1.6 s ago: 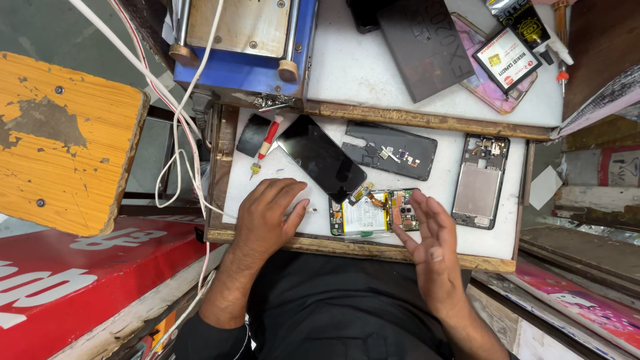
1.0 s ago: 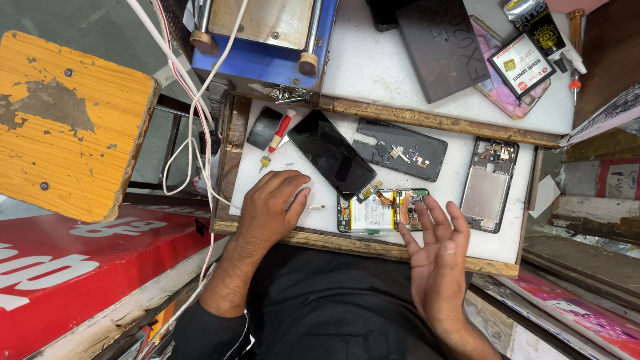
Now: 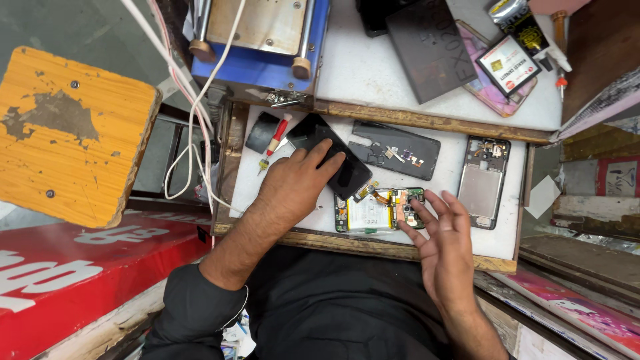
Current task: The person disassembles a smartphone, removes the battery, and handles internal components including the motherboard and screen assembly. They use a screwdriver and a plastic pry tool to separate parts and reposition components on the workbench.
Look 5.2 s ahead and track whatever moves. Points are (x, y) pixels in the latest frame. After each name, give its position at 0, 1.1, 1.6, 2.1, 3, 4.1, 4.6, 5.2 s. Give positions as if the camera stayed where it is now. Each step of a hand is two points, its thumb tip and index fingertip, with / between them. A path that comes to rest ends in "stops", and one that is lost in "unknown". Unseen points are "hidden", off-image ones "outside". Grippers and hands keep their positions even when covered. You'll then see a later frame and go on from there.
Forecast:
black phone screen assembly: (329, 156) outside hidden hidden hidden hidden hidden hidden
white battery with yellow edge: (369, 212) (369, 212) (369, 212) (369, 212) (369, 212) (369, 205) (355, 176) (320, 149)
flat dark gray box: (430, 48) (430, 48) (430, 48) (430, 48) (364, 52) (360, 40) stops
left hand: (309, 186)/(338, 154) outside unknown
right hand: (436, 217)/(438, 191) (418, 208)/(417, 206) (409, 216)/(409, 215) (416, 220)/(416, 217) (419, 217)/(418, 215) (403, 221)/(407, 201) (405, 222)/(413, 199) (403, 230)/(403, 204)

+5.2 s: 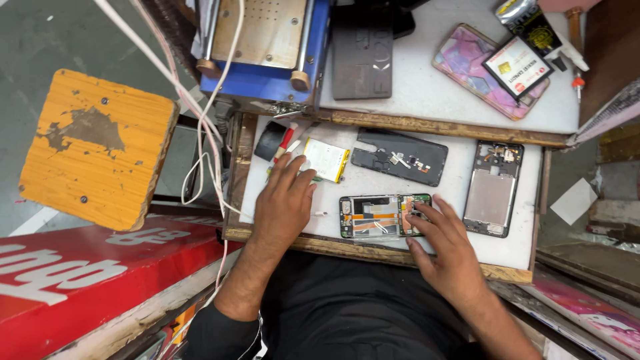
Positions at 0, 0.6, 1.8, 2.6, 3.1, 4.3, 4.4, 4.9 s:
left hand: (311, 187)/(308, 174) (328, 228)/(323, 207) (352, 273)/(354, 254) (284, 135)/(277, 124) (296, 121)/(290, 120) (351, 220)/(353, 202) (354, 226)/(355, 205) (394, 259)/(400, 244)
right hand: (410, 241)/(409, 214) (403, 238)/(397, 209) (407, 206)/(408, 185) (425, 319)/(429, 278) (402, 258)/(416, 216) (400, 251)/(413, 214) (403, 247)/(408, 224) (411, 251)/(403, 249)

